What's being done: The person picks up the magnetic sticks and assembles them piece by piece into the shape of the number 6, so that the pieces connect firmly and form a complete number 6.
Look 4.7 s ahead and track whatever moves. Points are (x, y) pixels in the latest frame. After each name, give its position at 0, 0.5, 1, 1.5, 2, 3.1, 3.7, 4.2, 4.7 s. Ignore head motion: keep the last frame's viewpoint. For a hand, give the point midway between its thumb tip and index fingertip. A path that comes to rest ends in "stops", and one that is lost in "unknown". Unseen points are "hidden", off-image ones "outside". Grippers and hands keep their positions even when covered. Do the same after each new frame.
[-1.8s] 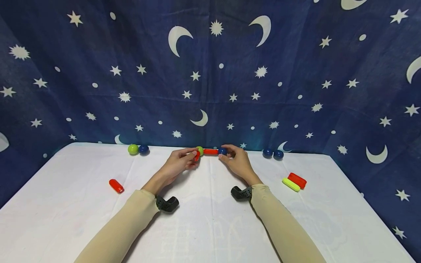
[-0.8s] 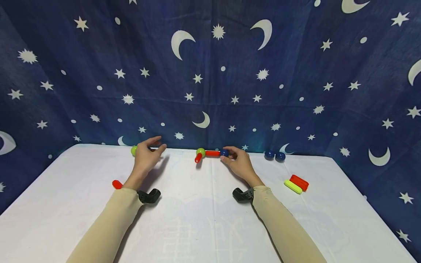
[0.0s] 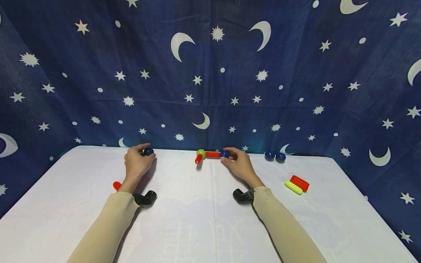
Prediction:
blue magnetic ball: (149, 152) (154, 153) (164, 153) (174, 151) (179, 151) (192, 163) (196, 165) (199, 167) (200, 172)
left hand: (150, 150) (154, 151) (165, 152) (177, 150) (181, 150) (196, 164) (199, 166) (203, 168) (204, 173)

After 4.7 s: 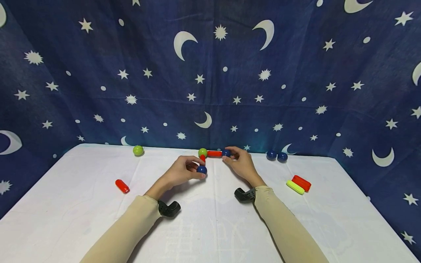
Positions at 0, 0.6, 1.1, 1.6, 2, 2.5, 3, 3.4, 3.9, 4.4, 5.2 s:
left hand: (206, 172) (205, 174) (203, 172) (191, 159) (200, 171) (203, 173) (203, 171) (202, 171) (174, 159) (131, 169) (127, 188)

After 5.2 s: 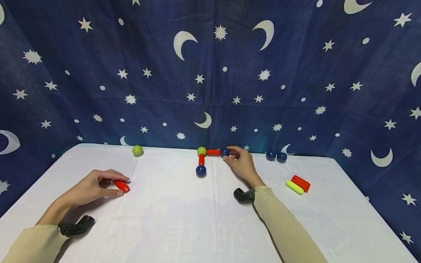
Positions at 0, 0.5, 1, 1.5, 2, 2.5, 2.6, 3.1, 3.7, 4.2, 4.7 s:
red magnetic stick: (122, 186) (122, 185) (121, 180) (122, 180) (125, 179) (142, 180) (147, 181) (182, 186) (200, 183) stops
left hand: (126, 188) (126, 186) (126, 174) (126, 176) (129, 177) (146, 179) (152, 180) (188, 186) (206, 185) (206, 182) (205, 181)

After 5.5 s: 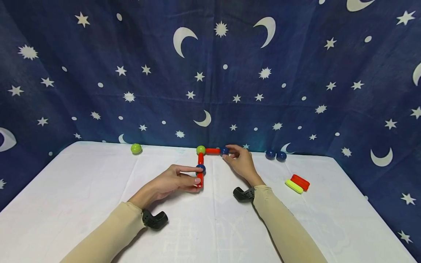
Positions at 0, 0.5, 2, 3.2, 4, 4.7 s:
green magnetic ball: (136, 149) (136, 149) (136, 149) (138, 150) (143, 149) (178, 164)
left hand: (201, 177) (186, 167) (133, 144) (136, 148) (142, 148) (179, 165)

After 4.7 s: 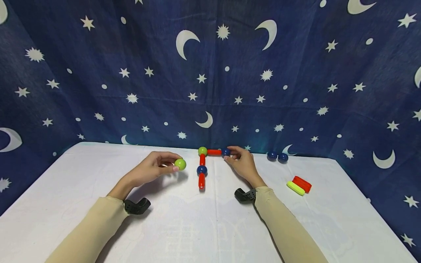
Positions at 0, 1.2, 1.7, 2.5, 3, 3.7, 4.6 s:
green magnetic ball: (180, 164) (199, 193) (199, 194) (201, 193) (205, 196) (203, 197) (200, 196)
left hand: (181, 166) (200, 195) (200, 195) (200, 192) (201, 192) (205, 199) (202, 197)

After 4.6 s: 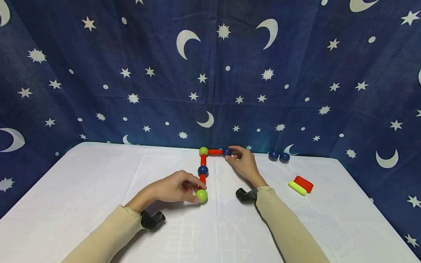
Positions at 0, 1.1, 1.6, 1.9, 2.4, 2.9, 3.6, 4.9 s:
left hand: (203, 197) (206, 170) stops
right hand: (228, 153) (228, 154) (228, 154) (228, 154) (230, 153) (246, 157) (284, 170) (294, 190)

